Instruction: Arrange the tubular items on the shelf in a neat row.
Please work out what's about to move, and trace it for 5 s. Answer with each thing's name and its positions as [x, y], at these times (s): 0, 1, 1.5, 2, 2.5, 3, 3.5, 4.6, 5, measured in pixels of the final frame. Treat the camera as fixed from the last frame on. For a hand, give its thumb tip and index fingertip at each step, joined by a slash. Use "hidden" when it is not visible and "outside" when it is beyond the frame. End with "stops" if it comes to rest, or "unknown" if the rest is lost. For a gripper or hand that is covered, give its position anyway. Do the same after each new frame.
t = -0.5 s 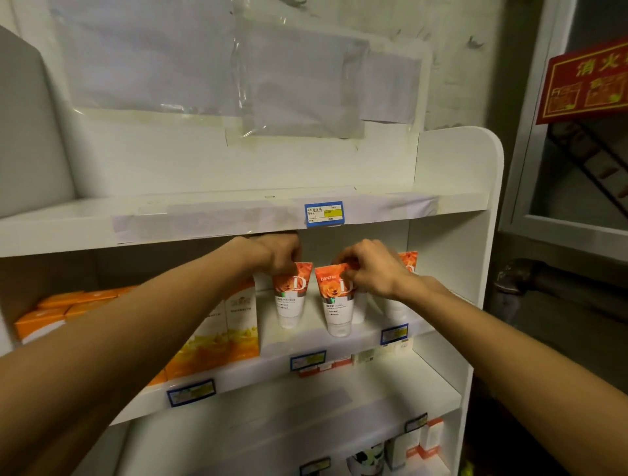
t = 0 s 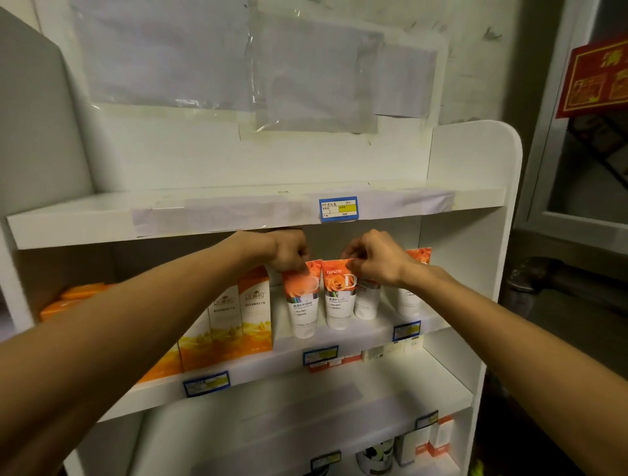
orange and white tube: [368, 296] [368, 296] [368, 285] [375, 287] [378, 287] stops
left hand: [309, 270]/[302, 272] [305, 272]/[302, 272] [322, 278]/[304, 267] [340, 269]/[332, 269] [340, 267]/[334, 273] [343, 269]/[339, 269] [371, 264]/[356, 249] [383, 266]/[368, 264] [383, 264]/[371, 265]
right hand: [350, 263]/[343, 258] [343, 261]/[336, 256] [366, 251]/[365, 238] [381, 261]/[373, 258] [384, 258]/[376, 257] [384, 264]/[376, 248] [392, 280]/[428, 242] [399, 269]/[429, 225] [402, 299]/[421, 282]

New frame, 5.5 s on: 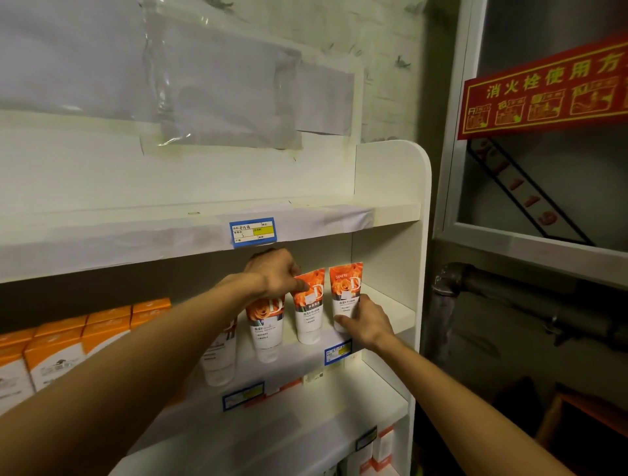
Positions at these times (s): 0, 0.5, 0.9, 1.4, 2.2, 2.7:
orange and white tube: [309, 306] [308, 305] [307, 314] [307, 312] [311, 314] [310, 319]
left hand: [310, 286]/[299, 288] [297, 292]/[276, 272] [271, 321]/[262, 300] [273, 313]/[267, 304] [273, 315]/[263, 304] [228, 338]/[221, 319]
right hand: [335, 316]/[347, 303] [327, 293]/[351, 252] [294, 307]/[295, 277] [299, 298]/[299, 282] [302, 293]/[295, 282] [271, 315]/[268, 279]

